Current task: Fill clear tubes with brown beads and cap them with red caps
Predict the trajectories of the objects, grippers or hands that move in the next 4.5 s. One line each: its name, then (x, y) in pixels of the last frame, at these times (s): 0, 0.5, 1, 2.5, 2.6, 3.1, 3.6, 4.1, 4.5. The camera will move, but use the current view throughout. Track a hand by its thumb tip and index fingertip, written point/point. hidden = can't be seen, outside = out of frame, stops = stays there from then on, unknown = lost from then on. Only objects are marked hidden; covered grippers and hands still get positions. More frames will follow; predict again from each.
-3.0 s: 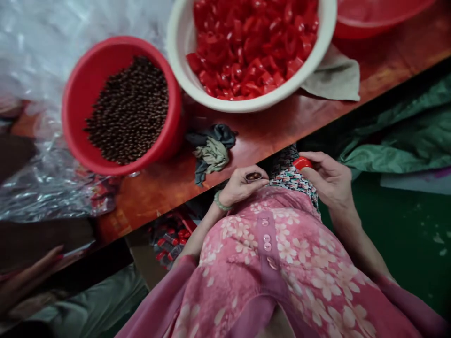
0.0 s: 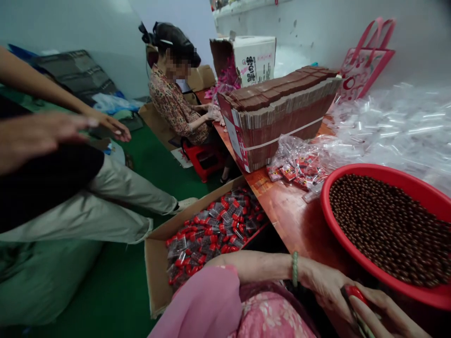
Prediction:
clear plastic tube: (348, 296) (340, 297) (353, 299) (400, 321) (402, 325) (412, 328) outside (390, 320) (381, 318)
red plastic cap: hidden hidden (365, 300) (410, 321) (415, 325) (421, 328) (434, 336) (408, 325) (402, 327)
left hand: outside/(350, 317) (323, 332)/(328, 311) outside/(351, 315) outside/(400, 334) outside/(402, 337) outside outside outside outside

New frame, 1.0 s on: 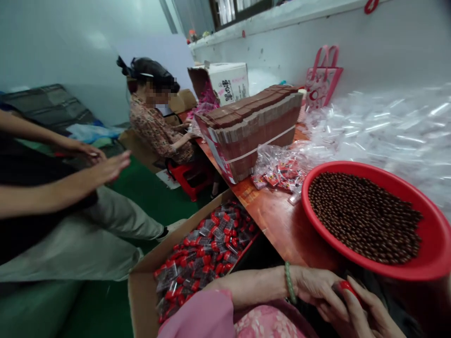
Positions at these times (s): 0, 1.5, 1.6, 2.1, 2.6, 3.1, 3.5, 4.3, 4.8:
clear plastic tube: (340, 290) (383, 304) (386, 308) (394, 308) (404, 315) (377, 305) (370, 306) (376, 307) (382, 307)
red plastic cap: (348, 288) (392, 302) (396, 304) (401, 307) (411, 310) (391, 306) (388, 310) (391, 314) (392, 306)
left hand: (345, 336)/(340, 308) outside/(386, 317) outside/(388, 320) outside/(410, 332) outside outside/(406, 330) outside/(389, 330) outside/(403, 323) (415, 327)/(415, 315)
right hand: (352, 301)/(341, 281) (396, 308)/(389, 293) (396, 315)/(394, 296) (376, 312)/(406, 293) (381, 316)/(409, 292) (390, 311)/(380, 297) (385, 313)/(378, 301) (382, 321)/(382, 298) (363, 314)/(397, 294)

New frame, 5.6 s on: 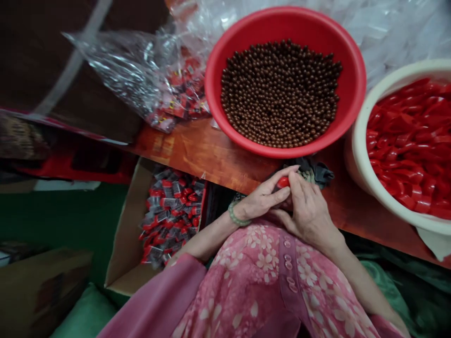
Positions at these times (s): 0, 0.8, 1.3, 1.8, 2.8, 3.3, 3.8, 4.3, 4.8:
red basin of brown beads: (285, 83) (285, 83) (277, 86) (296, 78) (326, 117) (323, 122) (327, 108) stops
clear plastic tube: hidden hidden hidden hidden hidden hidden (214, 85) (281, 132) hidden
left hand: (294, 190)/(300, 168) (216, 122)/(209, 106) unknown

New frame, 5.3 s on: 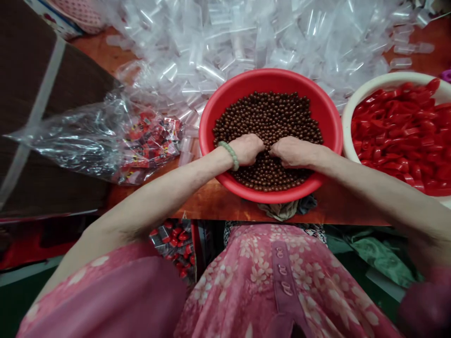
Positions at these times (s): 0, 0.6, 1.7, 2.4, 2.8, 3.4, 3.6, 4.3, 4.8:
clear plastic tube: hidden (268, 142) (272, 132) (269, 140) (271, 147) (256, 147) (254, 145) (259, 149) (251, 144)
clear plastic tube: hidden (280, 150) (276, 147) (272, 152) (272, 160) hidden hidden hidden hidden
red plastic cap: hidden hidden hidden hidden (394, 139) (348, 140) (332, 140) (273, 142) (280, 134)
left hand: (251, 155)/(258, 156) (271, 149)/(271, 138) (276, 155)/(278, 132) (274, 163)/(274, 138) (281, 158)/(279, 149) (272, 154)/(269, 152) (270, 150)/(268, 147) (289, 157)/(271, 152) (277, 156)/(269, 147)
right hand: (278, 158)/(273, 162) (282, 154)/(278, 148) (369, 146)/(368, 146) (358, 166)/(361, 166) (392, 105)/(368, 113) (262, 163)/(271, 152) (262, 161)/(272, 152) (272, 88)/(259, 112) (275, 134)/(275, 116)

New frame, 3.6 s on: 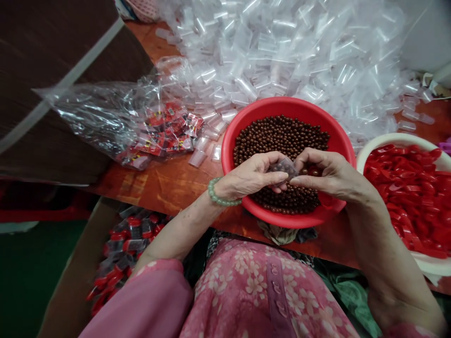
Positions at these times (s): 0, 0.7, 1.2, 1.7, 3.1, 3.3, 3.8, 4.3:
clear plastic tube: (283, 166) (286, 171) (281, 164) (277, 161) (285, 175) (284, 173) (278, 169) (281, 178)
red plastic cap: (355, 181) (303, 169) (309, 163) (293, 173) (295, 166) (292, 163) (287, 160) (290, 169)
left hand: (304, 177)/(294, 172) (319, 188)/(296, 176) (307, 184)/(294, 171) (297, 175)/(290, 166) (296, 185)/(288, 186) (298, 185)/(286, 185) (297, 172)/(286, 182) (306, 189)/(290, 190)
right hand: (289, 184)/(297, 177) (321, 124)/(294, 138) (307, 162)/(305, 145) (297, 184)/(288, 172) (294, 168)/(294, 159) (293, 168)/(291, 159) (272, 182)/(282, 145) (273, 189)/(284, 158)

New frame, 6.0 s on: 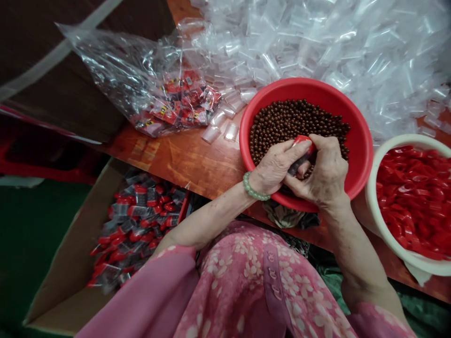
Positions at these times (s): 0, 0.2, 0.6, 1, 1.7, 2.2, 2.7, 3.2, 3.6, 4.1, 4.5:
clear plastic tube: (299, 160) (289, 170) (122, 217) hidden hidden hidden hidden hidden hidden hidden hidden
clear plastic tube: hidden hidden (306, 158) (306, 159) (312, 168) (304, 157) (308, 155) (313, 157) (331, 174) (323, 180) (320, 175)
red plastic cap: (304, 144) (297, 147) (128, 207) hidden hidden hidden hidden hidden hidden hidden hidden
red plastic cap: hidden hidden hidden hidden hidden hidden hidden outside (364, 187) (341, 198) (365, 185)
left hand: (313, 139)/(305, 160) (299, 153)/(298, 166) (138, 209)/(137, 209) (248, 210)/(247, 164) (314, 179)/(320, 171) (318, 164)/(312, 159) (326, 161)/(311, 157) (330, 167)/(316, 160) (361, 191)/(335, 174) (345, 189)/(336, 183) (345, 186)/(330, 177)
right hand: (284, 167)/(303, 136) (296, 175)/(301, 141) (312, 160)/(307, 146) (306, 161)/(310, 157) (319, 173)/(324, 171) (339, 176)/(339, 168) (380, 189)/(385, 185) (447, 197)/outside (379, 195)/(380, 190) (331, 205)/(334, 191) (356, 188)/(367, 183)

